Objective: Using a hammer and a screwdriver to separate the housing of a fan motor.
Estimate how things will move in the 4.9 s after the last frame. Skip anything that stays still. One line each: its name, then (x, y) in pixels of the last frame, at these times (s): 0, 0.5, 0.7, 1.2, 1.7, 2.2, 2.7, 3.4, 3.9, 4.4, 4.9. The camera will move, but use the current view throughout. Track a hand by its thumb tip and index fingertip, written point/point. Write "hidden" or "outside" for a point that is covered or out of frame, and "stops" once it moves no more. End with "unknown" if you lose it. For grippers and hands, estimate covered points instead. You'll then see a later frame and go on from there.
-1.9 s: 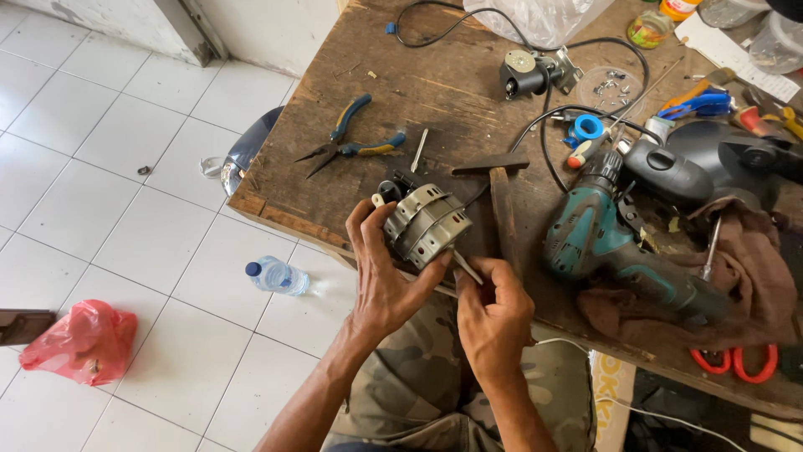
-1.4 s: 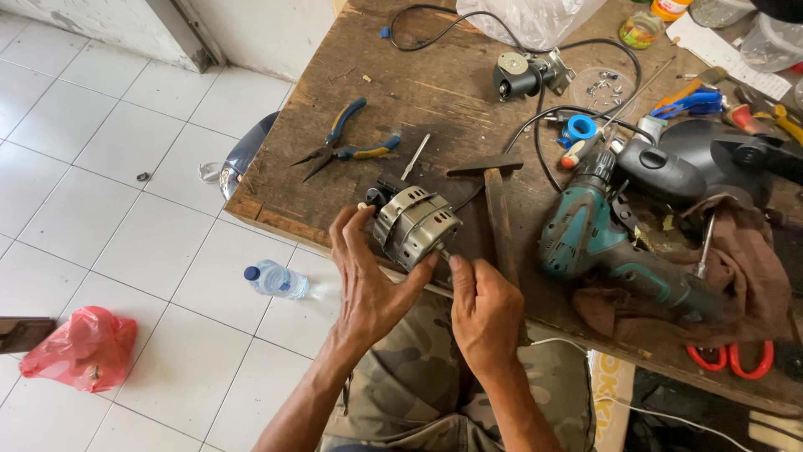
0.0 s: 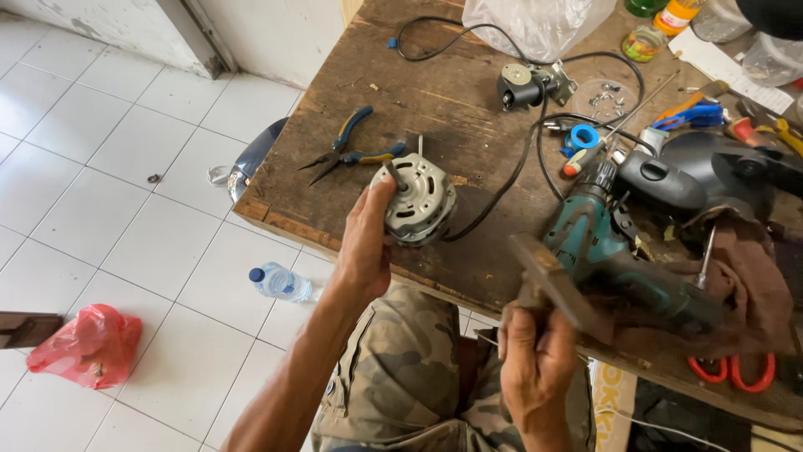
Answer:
silver fan motor: (415, 198) (437, 197) (441, 208) (425, 206) (433, 216) (433, 220) (434, 215) (414, 205) (441, 207) (439, 204) (428, 206)
wooden-handled hammer: (542, 296) (509, 259) (513, 283) (532, 238) (525, 213) (525, 213) (526, 214) (545, 206) (627, 287) (522, 242) (527, 215)
left hand: (390, 177)/(406, 183) (414, 183)/(430, 193) (414, 188)/(426, 202) (428, 200)/(399, 164) (460, 240)/(423, 188) (459, 246)/(421, 195) (464, 245)/(409, 172) (423, 200)/(393, 164) (461, 230)/(427, 174) (458, 231)/(424, 173) (455, 226)/(407, 168)
right hand: (519, 309)/(520, 290) (494, 293)/(501, 269) (513, 316)/(519, 293) (518, 247)/(539, 193) (477, 248)/(481, 273) (467, 255)/(477, 258) (508, 258)/(518, 239) (542, 230)/(565, 187) (570, 310)/(617, 260) (527, 271)/(552, 241) (524, 219)/(530, 186)

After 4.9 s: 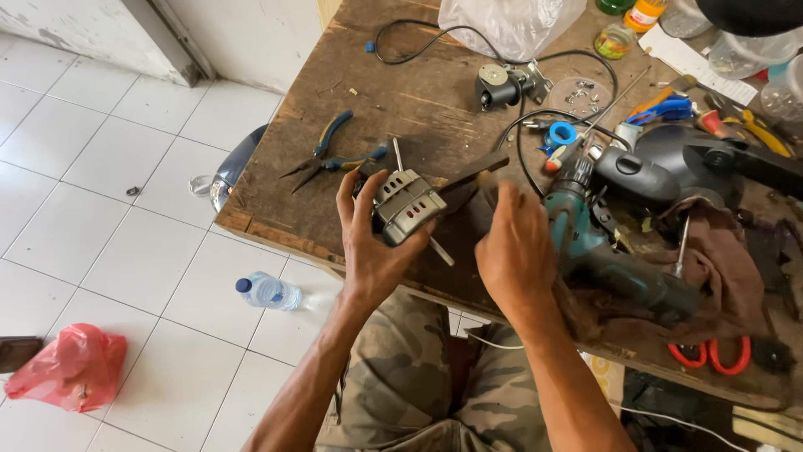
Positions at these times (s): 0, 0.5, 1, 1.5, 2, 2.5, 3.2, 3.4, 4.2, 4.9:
left hand: (433, 224)/(384, 169) (432, 229)/(383, 177) (431, 227)/(379, 174) (431, 225)/(379, 173) (432, 223)/(380, 170) (432, 224)/(379, 171) (432, 225)/(381, 171) (432, 224)/(381, 171) (433, 236)/(379, 203) (428, 222)/(373, 193)
right hand: (501, 214)/(505, 182) (439, 239)/(444, 261) (431, 246)/(442, 247) (439, 239)/(446, 247) (434, 252)/(447, 241) (438, 241)/(447, 249) (441, 240)/(448, 253) (443, 241)/(446, 250) (444, 247)/(453, 264) (437, 241)/(448, 243)

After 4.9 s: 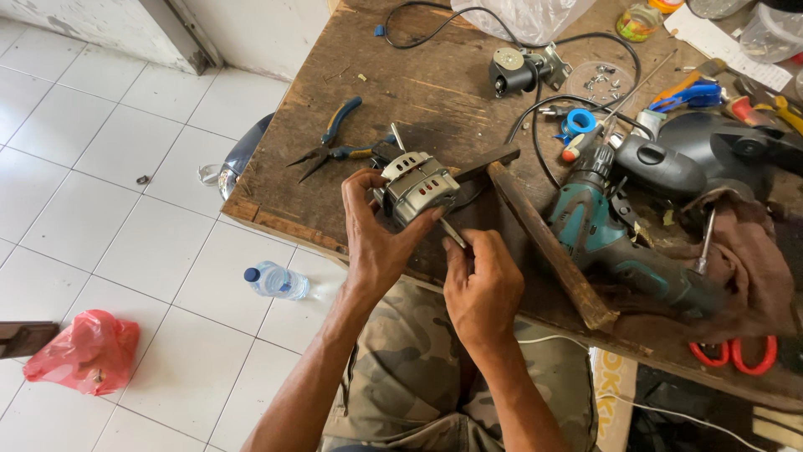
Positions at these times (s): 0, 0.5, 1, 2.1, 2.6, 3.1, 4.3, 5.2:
left hand: (440, 215)/(383, 184) (440, 209)/(378, 170) (451, 200)/(402, 138) (457, 209)/(421, 155) (452, 211)/(396, 157) stops
right hand: (448, 234)/(460, 237) (469, 230)/(478, 246) (536, 232)/(546, 209) (512, 264)/(532, 228) (506, 208)/(512, 183) (447, 227)/(450, 237) (450, 240)/(462, 234) (491, 236)/(473, 240)

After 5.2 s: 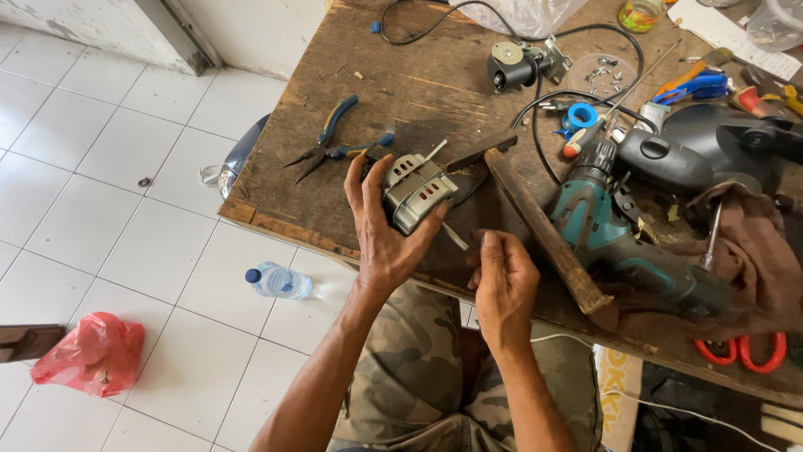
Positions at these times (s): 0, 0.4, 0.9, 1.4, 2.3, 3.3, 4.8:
left hand: (447, 210)/(390, 157) (448, 211)/(390, 158) (448, 210)/(390, 157) (449, 210)/(391, 157) (445, 210)/(343, 153) (440, 218)/(334, 172) (439, 217)/(336, 172)
right hand: (492, 236)/(473, 240) (448, 241)/(461, 232) (498, 218)/(469, 247) (451, 240)/(460, 233) (453, 240)/(463, 235) (441, 242)/(459, 232) (444, 239)/(462, 231)

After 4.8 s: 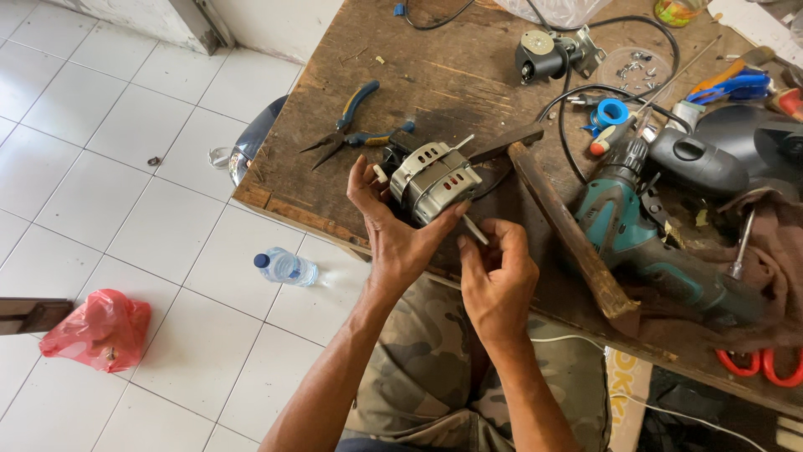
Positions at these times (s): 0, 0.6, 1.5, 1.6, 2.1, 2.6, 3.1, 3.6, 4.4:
right hand: (465, 233)/(483, 226) (510, 215)/(476, 254) (416, 121)/(420, 148) (413, 119)/(416, 144) (472, 215)/(479, 217) (475, 220)/(476, 243) (503, 225)/(489, 224) (478, 223)/(478, 242) (469, 235)/(486, 228)

